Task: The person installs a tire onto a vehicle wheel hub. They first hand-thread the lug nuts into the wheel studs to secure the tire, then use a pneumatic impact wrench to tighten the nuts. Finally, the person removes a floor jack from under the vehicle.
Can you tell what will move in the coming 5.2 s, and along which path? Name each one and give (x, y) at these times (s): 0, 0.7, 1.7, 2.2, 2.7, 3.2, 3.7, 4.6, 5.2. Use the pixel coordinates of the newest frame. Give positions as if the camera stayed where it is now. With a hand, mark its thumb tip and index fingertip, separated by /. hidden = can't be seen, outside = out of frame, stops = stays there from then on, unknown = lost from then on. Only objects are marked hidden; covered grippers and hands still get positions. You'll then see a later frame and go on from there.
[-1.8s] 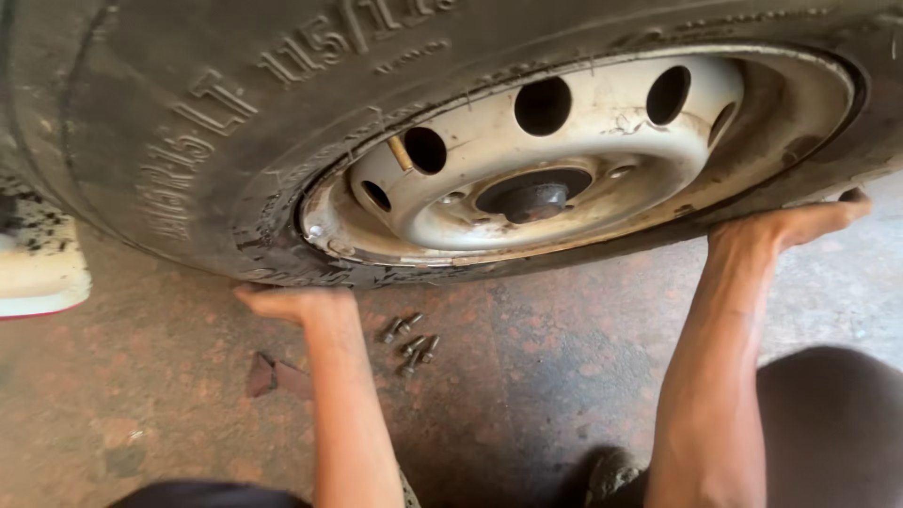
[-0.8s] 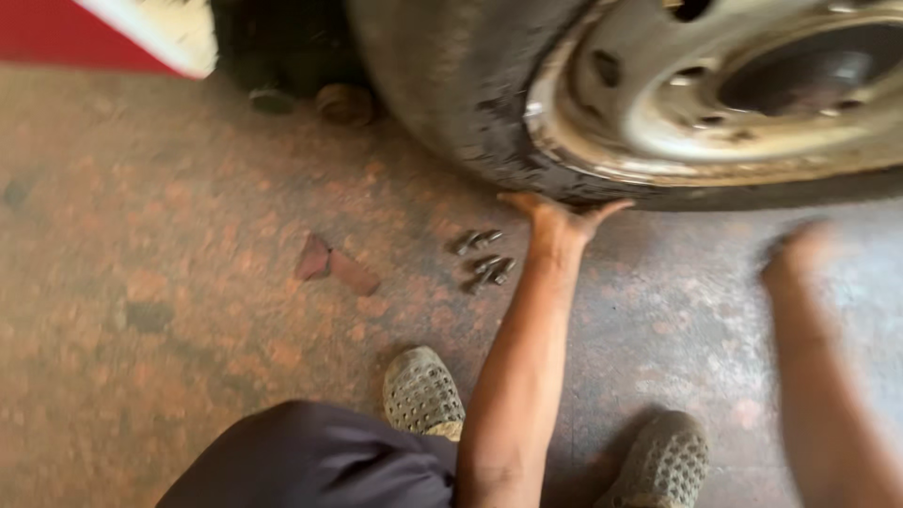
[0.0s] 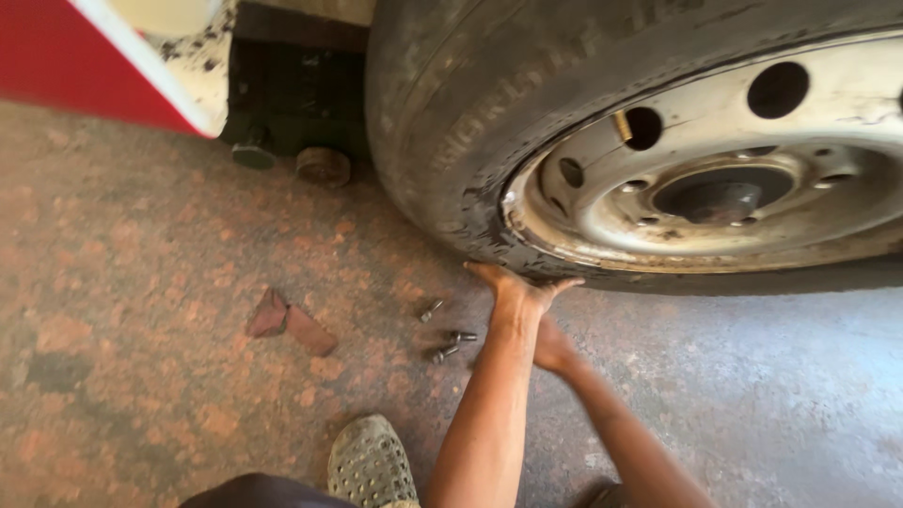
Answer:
tire on white steel rim: (691, 148) (688, 167) (686, 186) (679, 180) (639, 183) (623, 177) (623, 185) (629, 162) (625, 158)
steel lug bolt: (576, 271) (771, 200) (725, 192) (730, 184) (705, 199) (685, 182) (702, 201) (710, 198) (726, 189)
left hand: (460, 261)/(509, 249) (452, 255)/(514, 258) (457, 257)/(509, 259) (453, 253)/(509, 248) (454, 257)/(501, 256) (441, 281)/(498, 284) (446, 265)/(501, 243) (462, 260)/(512, 239) (467, 274)/(510, 244)
right hand: (508, 333)/(506, 315) (752, 204)/(789, 183) (741, 194)/(712, 219) (730, 198)/(743, 204) (744, 197)/(665, 215) (702, 183)/(672, 199) (719, 189)/(688, 212) (724, 193)/(659, 206) (716, 195)/(693, 207)

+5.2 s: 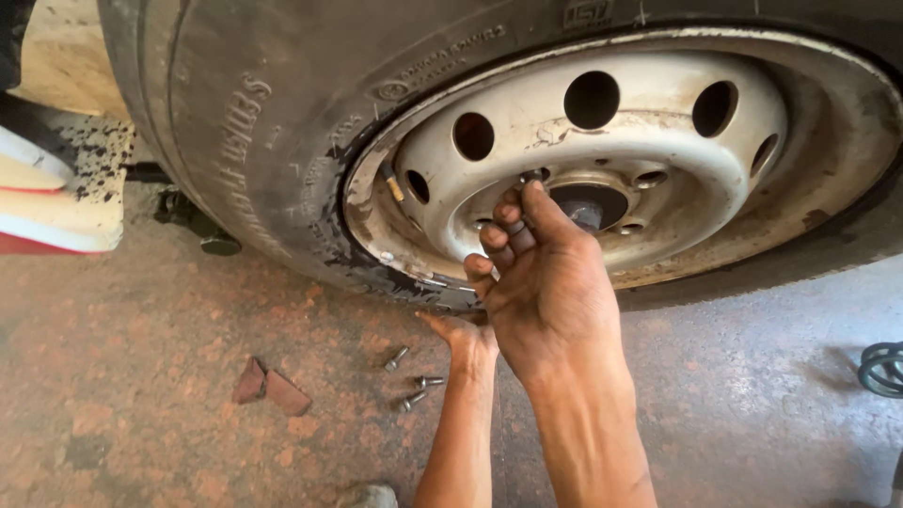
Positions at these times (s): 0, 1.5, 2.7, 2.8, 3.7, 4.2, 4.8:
tire on white steel rim: (543, 158) (507, 166) (467, 178) (449, 156) (509, 166) (490, 159) (507, 161)
steel lug bolt: (531, 183) (476, 195) (453, 206) (426, 187) (472, 198) (465, 200) (487, 193)
left hand: (415, 307)/(458, 267) (428, 306)/(452, 285) (450, 279)/(483, 267) (469, 280)/(499, 273) (464, 284)/(491, 279) (457, 280)/(485, 284) (464, 277)/(486, 278)
right hand: (552, 187)/(525, 205) (504, 191)/(461, 224) (472, 186)/(427, 210) (455, 180)/(393, 196) (503, 183)/(447, 214) (486, 190)/(460, 205) (515, 192)/(467, 217)

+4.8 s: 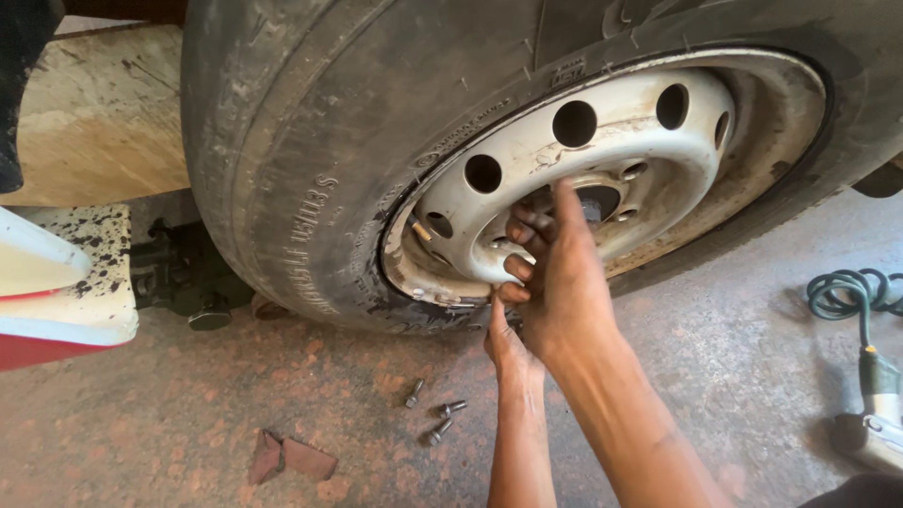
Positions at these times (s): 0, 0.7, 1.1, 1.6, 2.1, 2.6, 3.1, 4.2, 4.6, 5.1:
tire on white steel rim: (550, 169) (537, 174) (539, 172) (534, 175) (531, 170) (516, 178) (526, 181) stops
steel lug bolt: (540, 202) (526, 206) (529, 203) (522, 204) (519, 201) (497, 223) (507, 201) (492, 198) stops
steel lug bolt: hidden hidden hidden hidden hidden hidden hidden (491, 353) (611, 225) (645, 202)
steel lug bolt: (415, 392) (415, 392) (415, 392) (415, 392) (415, 392) (415, 392) (415, 392) (474, 348) (492, 334) (571, 282)
bunch of steel lug bolts: (446, 421) (446, 421) (446, 421) (446, 421) (446, 421) (446, 421) (446, 421) (445, 402) (554, 390) (761, 384)
left hand: (496, 290)/(512, 286) (496, 293)/(517, 293) (494, 292)/(518, 294) (491, 291)/(516, 297) (500, 286)/(517, 281) (511, 290)/(526, 288) (532, 308)/(540, 313) (437, 375)/(438, 379) (473, 328)/(494, 334) (534, 274)/(549, 277)
right hand: (566, 195)/(528, 227) (545, 194)/(515, 218) (555, 190)/(516, 221) (546, 188)/(507, 219) (546, 190)/(506, 228) (521, 207)/(494, 239) (504, 224)/(484, 261) (482, 356)/(482, 343) (609, 249)/(617, 226) (633, 228)/(655, 214)

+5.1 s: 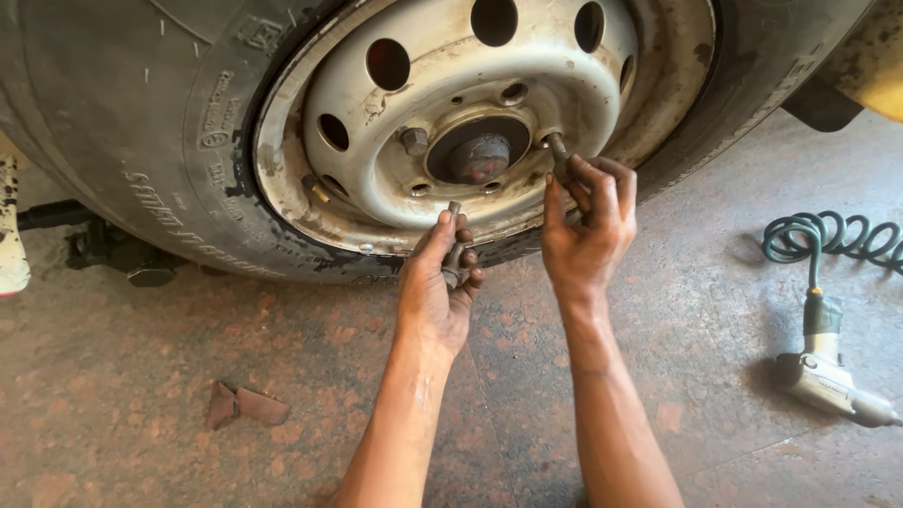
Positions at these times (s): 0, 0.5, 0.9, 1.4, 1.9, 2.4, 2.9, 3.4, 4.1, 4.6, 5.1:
steel lug bolt: (557, 150) (560, 156) (569, 157) (576, 158) (584, 154) (582, 155) (586, 155) (578, 148) (581, 146) stops
steel lug bolt: (453, 220) (459, 218) (485, 213) (508, 213) (505, 211) (500, 212) stops
bunch of steel lug bolts: (453, 268) (511, 197) (535, 181) (581, 207) (577, 212) (562, 221) (556, 227) (550, 235) stops
left hand: (447, 219)/(466, 223) (450, 219)/(456, 240) (474, 218)/(485, 231) (494, 216)/(514, 223) (489, 211)/(512, 216) (486, 211)/(506, 214) (487, 214)/(506, 218) stops
right hand: (547, 176)/(566, 161) (556, 172)/(569, 154) (565, 174)/(582, 159) (605, 147)/(561, 183) (594, 151)/(565, 179) (601, 153)/(560, 184) (600, 147)/(594, 159) (600, 143)/(573, 166) (600, 142)/(584, 159) (591, 150)/(577, 163) (588, 146)/(598, 139)

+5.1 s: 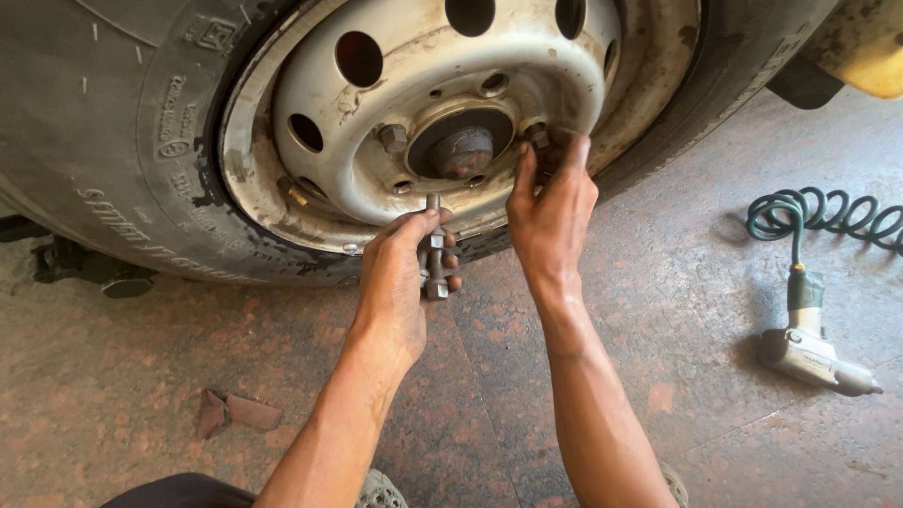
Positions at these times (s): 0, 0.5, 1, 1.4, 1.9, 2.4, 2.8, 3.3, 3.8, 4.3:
right hand: (537, 134)/(550, 126) (539, 127)/(548, 126) (550, 134)/(527, 163) (542, 129)/(555, 136) (542, 122)/(556, 149) (538, 126)/(549, 150) (546, 120)/(543, 144) (535, 130)/(554, 134) (565, 125)/(534, 157) (536, 123)/(540, 139)

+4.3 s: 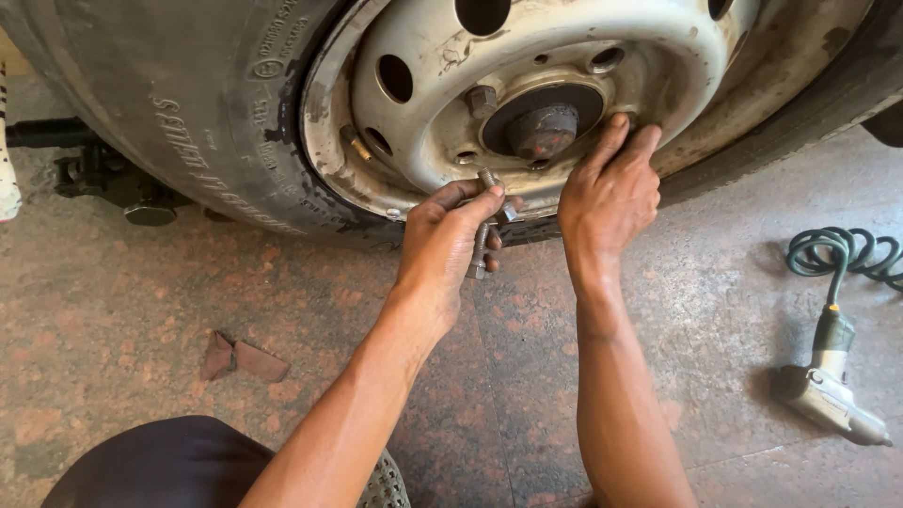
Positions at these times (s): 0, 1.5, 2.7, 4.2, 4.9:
steel lug bolt: (625, 124) (578, 141) stops
steel lug bolt: (497, 195) (496, 179) (510, 178) (509, 189) (517, 190)
bunch of steel lug bolts: (480, 251) (426, 266) (431, 272) (425, 251) (431, 253)
left hand: (498, 193)/(504, 196) (432, 236)/(435, 219) (437, 240)/(442, 221) (433, 249)/(437, 217) (440, 248)/(440, 216)
right hand: (624, 117)/(619, 136) (489, 195)/(504, 185) (534, 183)/(503, 183) (520, 188)/(495, 192) (547, 194)/(505, 201)

